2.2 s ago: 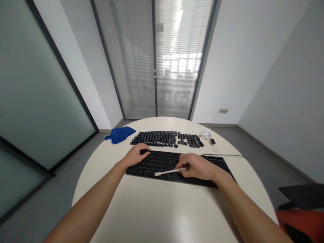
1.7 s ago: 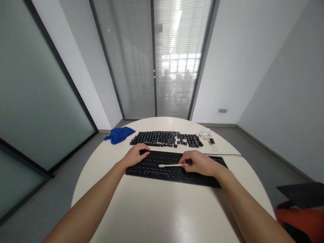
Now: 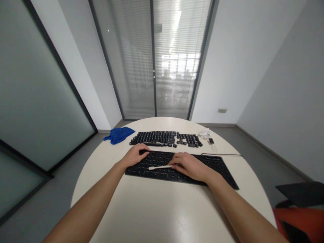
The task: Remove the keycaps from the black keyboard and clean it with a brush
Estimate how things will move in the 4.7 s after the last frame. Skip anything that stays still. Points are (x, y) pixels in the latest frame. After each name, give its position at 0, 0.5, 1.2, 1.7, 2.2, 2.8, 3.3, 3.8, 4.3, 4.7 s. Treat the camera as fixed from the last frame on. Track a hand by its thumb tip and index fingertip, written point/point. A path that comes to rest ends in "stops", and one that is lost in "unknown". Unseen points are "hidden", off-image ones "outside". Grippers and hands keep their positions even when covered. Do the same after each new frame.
small white brush: (164, 167) (171, 157) (176, 155) (180, 155) (182, 156) (173, 163) (169, 170) (175, 162) (180, 155) (177, 159)
right hand: (173, 166)/(169, 167) (178, 159)/(175, 160) (184, 157)/(181, 157) (189, 158)/(186, 157) (191, 158)/(188, 157) (183, 164)/(179, 163) (182, 171)/(175, 171) (186, 163)/(181, 162) (189, 158)/(186, 158) (187, 162)/(182, 161)

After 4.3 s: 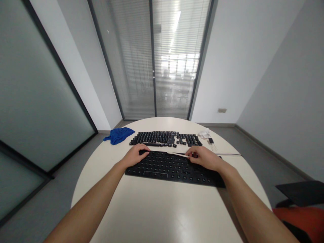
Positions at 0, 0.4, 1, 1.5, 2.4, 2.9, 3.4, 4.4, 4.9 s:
small white brush: (181, 155) (177, 158) (167, 168) (172, 161) (179, 155) (181, 155) (179, 158) (170, 169) (177, 162)
right hand: (190, 158)/(186, 157) (187, 161)/(183, 160) (179, 169)/(173, 169) (181, 163)/(177, 163) (188, 158)/(184, 157) (191, 158)/(187, 157) (189, 161)/(184, 160) (184, 169)/(176, 169) (188, 163)/(182, 162)

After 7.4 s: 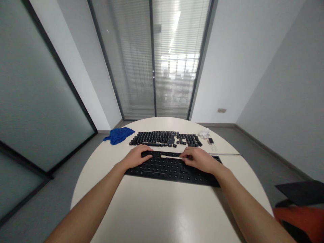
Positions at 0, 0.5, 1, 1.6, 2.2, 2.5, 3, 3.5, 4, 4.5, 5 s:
small white brush: (175, 157) (172, 163) (168, 167) (178, 156) (182, 155) (179, 157) (171, 165) (163, 171) (172, 165) (177, 164) (179, 164)
right hand: (184, 159)/(180, 159) (182, 164)/(177, 163) (180, 169)/(174, 169) (187, 158)/(183, 157) (190, 158)/(187, 157) (188, 160)/(184, 159) (184, 167)/(178, 165) (175, 173)/(169, 173) (184, 166)/(178, 165) (188, 165)/(181, 165) (191, 165)/(185, 166)

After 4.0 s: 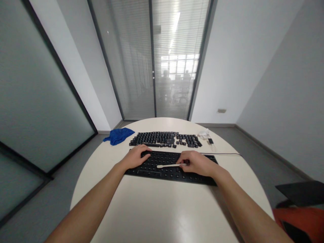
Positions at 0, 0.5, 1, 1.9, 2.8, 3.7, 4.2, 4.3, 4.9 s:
small white brush: (172, 165) (176, 165) (179, 164) (178, 159) (168, 164) (173, 158) (175, 156) (174, 157) (162, 169)
right hand: (183, 167)/(177, 165) (188, 166)/(181, 166) (191, 166)/(185, 166) (188, 162)/(184, 161) (179, 167)/(175, 166) (181, 163)/(172, 159) (183, 161)/(175, 157) (182, 162)/(174, 158) (173, 173)/(162, 171)

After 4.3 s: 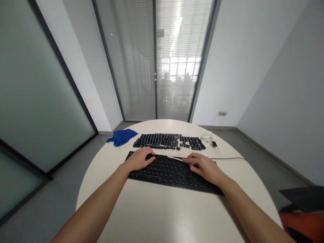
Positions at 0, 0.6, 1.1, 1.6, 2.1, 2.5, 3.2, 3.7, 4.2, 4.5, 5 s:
small white brush: (181, 160) (170, 172) (178, 164) (179, 161) (180, 159) (178, 160) (177, 166) (172, 169) (180, 170) (174, 171) (180, 172)
right hand: (190, 165)/(181, 161) (181, 176)/(170, 174) (187, 168)/(178, 165) (185, 163)/(177, 159) (188, 163)/(180, 160) (186, 164)/(178, 160) (187, 168)/(178, 167) (182, 172)/(174, 171) (190, 171)/(183, 171) (184, 173)/(177, 173) (191, 173)/(183, 174)

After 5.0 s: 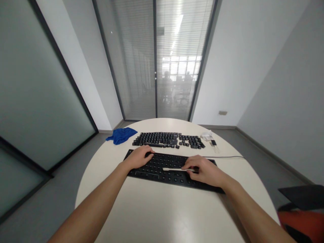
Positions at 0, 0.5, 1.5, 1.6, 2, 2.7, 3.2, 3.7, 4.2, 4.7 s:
small white brush: (179, 169) (181, 172) (183, 176) (184, 177) (185, 172) (192, 159) (192, 158) (195, 157) (196, 159) (194, 162)
right hand: (189, 171)/(182, 171) (192, 172)/(185, 174) (195, 178)/(187, 178) (196, 178)/(187, 179) (195, 172)/(189, 173) (200, 162)/(194, 161) (200, 161)/(195, 159) (203, 161)/(197, 160) (203, 163)/(199, 161) (203, 165)/(199, 164)

